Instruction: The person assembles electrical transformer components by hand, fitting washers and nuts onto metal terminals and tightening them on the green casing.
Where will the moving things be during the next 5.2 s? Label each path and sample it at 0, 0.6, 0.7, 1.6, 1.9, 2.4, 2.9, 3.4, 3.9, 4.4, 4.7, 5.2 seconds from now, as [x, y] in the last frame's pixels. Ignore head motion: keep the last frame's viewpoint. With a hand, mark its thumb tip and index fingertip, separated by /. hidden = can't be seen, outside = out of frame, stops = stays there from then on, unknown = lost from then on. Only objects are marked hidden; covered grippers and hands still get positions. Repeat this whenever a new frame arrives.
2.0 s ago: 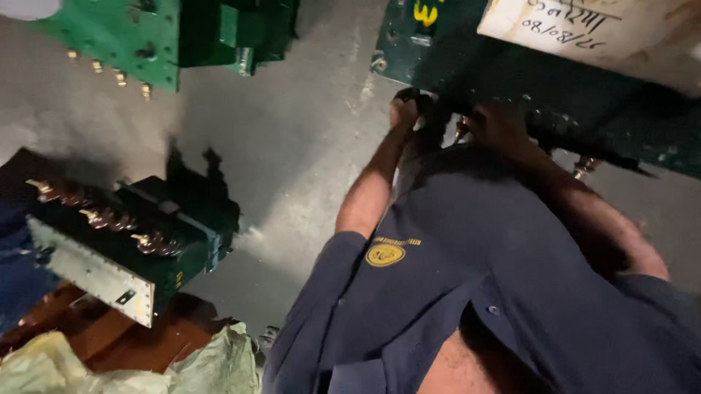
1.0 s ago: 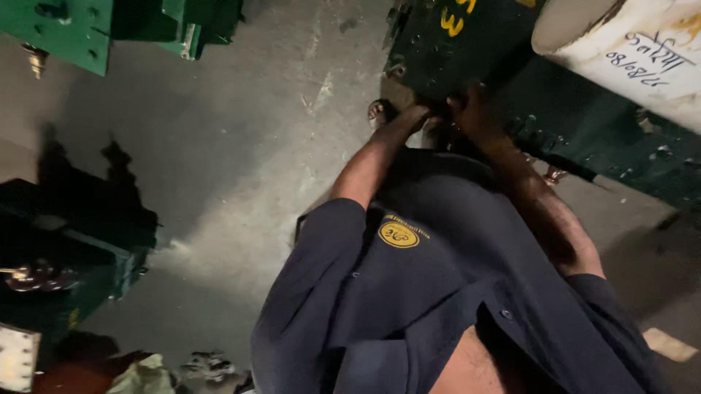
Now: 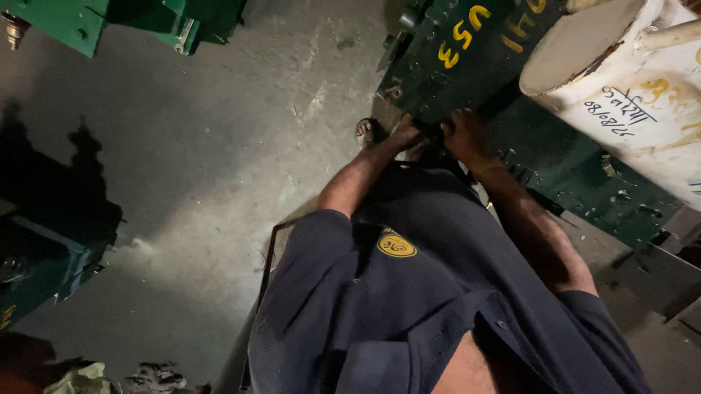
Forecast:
left hand: [439, 126]/[441, 107] [434, 119]/[438, 107] [434, 118]/[438, 107] [435, 118]/[438, 108] [438, 118]/[439, 109] [436, 126]/[440, 115] [424, 129]/[428, 123] [458, 104]/[470, 99] [576, 15]/[597, 4] [450, 120]/[459, 110] [429, 130]/[435, 119] [433, 139]/[442, 126]
right hand: [443, 124]/[451, 117] [441, 120]/[454, 125] [440, 120]/[455, 127] [440, 121]/[454, 126] [445, 124]/[455, 122] [442, 120]/[453, 130] [442, 120]/[457, 123] [443, 127]/[450, 128] [440, 124]/[452, 124] [444, 122]/[452, 124] [459, 117]/[470, 113] [449, 124]/[466, 118]

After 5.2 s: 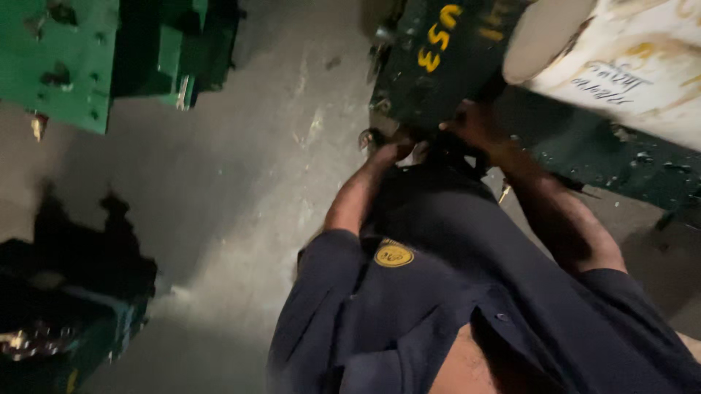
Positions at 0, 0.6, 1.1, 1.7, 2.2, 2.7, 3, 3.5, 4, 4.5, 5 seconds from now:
left hand: [432, 144]/[438, 129] [437, 134]/[445, 128] [448, 130]/[456, 123] [446, 136]/[448, 126] [441, 147]/[448, 134] [442, 147]/[448, 134] [443, 147]/[449, 136] [446, 147]/[452, 135] stops

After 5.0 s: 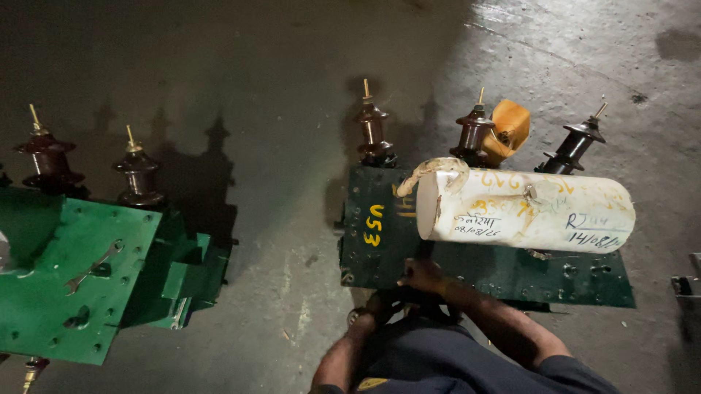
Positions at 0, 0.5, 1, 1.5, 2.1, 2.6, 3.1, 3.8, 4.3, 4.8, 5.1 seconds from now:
left hand: [408, 303]/[411, 291] [407, 303]/[410, 293] [407, 297]/[413, 288] [408, 303]/[408, 295] [410, 305]/[408, 300] [411, 305]/[406, 297] [410, 307]/[406, 297] [407, 301]/[408, 293] [406, 300]/[410, 296] [408, 304]/[405, 297] [394, 297]/[402, 282]

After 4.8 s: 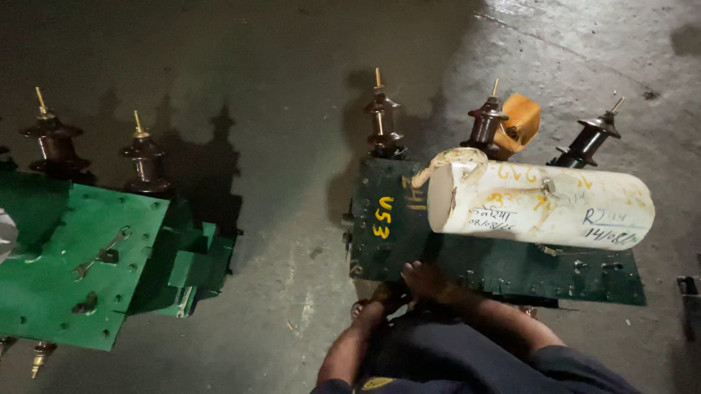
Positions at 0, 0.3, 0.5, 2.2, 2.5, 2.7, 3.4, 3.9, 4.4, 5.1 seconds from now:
left hand: [415, 299]/[412, 292] [402, 291]/[410, 276] [393, 280]/[403, 275] [387, 263]/[384, 249] [352, 257]/[365, 254] [342, 259]/[358, 264] [357, 247]/[372, 252] [353, 266]/[365, 268] [437, 283]/[430, 287] [507, 290]/[510, 275]
right hand: [399, 278]/[406, 276] [403, 278]/[409, 276] [403, 276]/[408, 273] [523, 279]/[528, 283] [546, 288]/[555, 290] [546, 283]/[560, 283] [552, 260]/[553, 246] [518, 276]/[523, 275] [524, 279]/[532, 261] [520, 290]/[513, 274]

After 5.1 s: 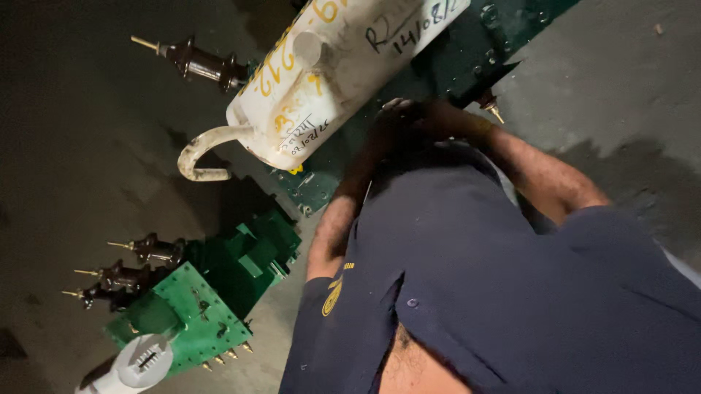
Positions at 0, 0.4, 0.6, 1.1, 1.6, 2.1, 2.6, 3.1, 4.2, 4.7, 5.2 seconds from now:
left hand: [417, 121]/[414, 99] [406, 145]/[403, 136] [399, 141]/[397, 134] [319, 177]/[322, 171] [316, 182]/[316, 170] [298, 193]/[295, 179] [291, 198]/[291, 190] [306, 198]/[309, 194] [340, 156]/[335, 151] [377, 140]/[366, 126] [372, 201]/[351, 183]
right hand: [410, 129]/[402, 112] [441, 38]/[437, 13] [422, 49]/[416, 29] [424, 107]/[419, 94] [404, 105]/[390, 78] [396, 118]/[387, 90] [389, 118]/[377, 101] [402, 97]/[382, 84] [489, 60]/[489, 75] [415, 157]/[406, 152] [338, 201]/[342, 200]

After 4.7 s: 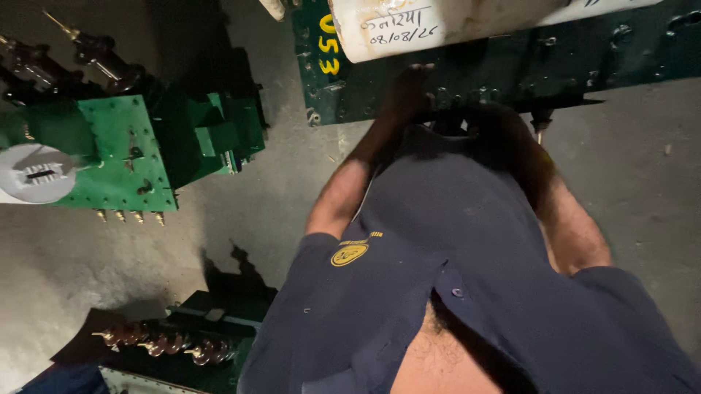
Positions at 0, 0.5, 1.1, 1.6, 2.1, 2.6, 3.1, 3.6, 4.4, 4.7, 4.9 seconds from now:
left hand: [429, 92]/[428, 70] [397, 147]/[387, 117] [343, 162]/[345, 162] [322, 148]/[320, 160] [343, 138]/[341, 141] [338, 156]/[345, 149] [331, 150]/[342, 140] [327, 140]/[345, 150] [344, 152]/[353, 152] [331, 143]/[342, 142] [340, 145]/[349, 141]
right hand: [475, 128]/[467, 119] [380, 124]/[382, 127] [358, 176]/[358, 166] [345, 125]/[355, 114] [375, 117]/[368, 104] [353, 123]/[349, 114] [344, 137]/[344, 125] [345, 115]/[346, 104] [339, 116]/[346, 107] [356, 126]/[366, 118] [350, 128]/[361, 121]

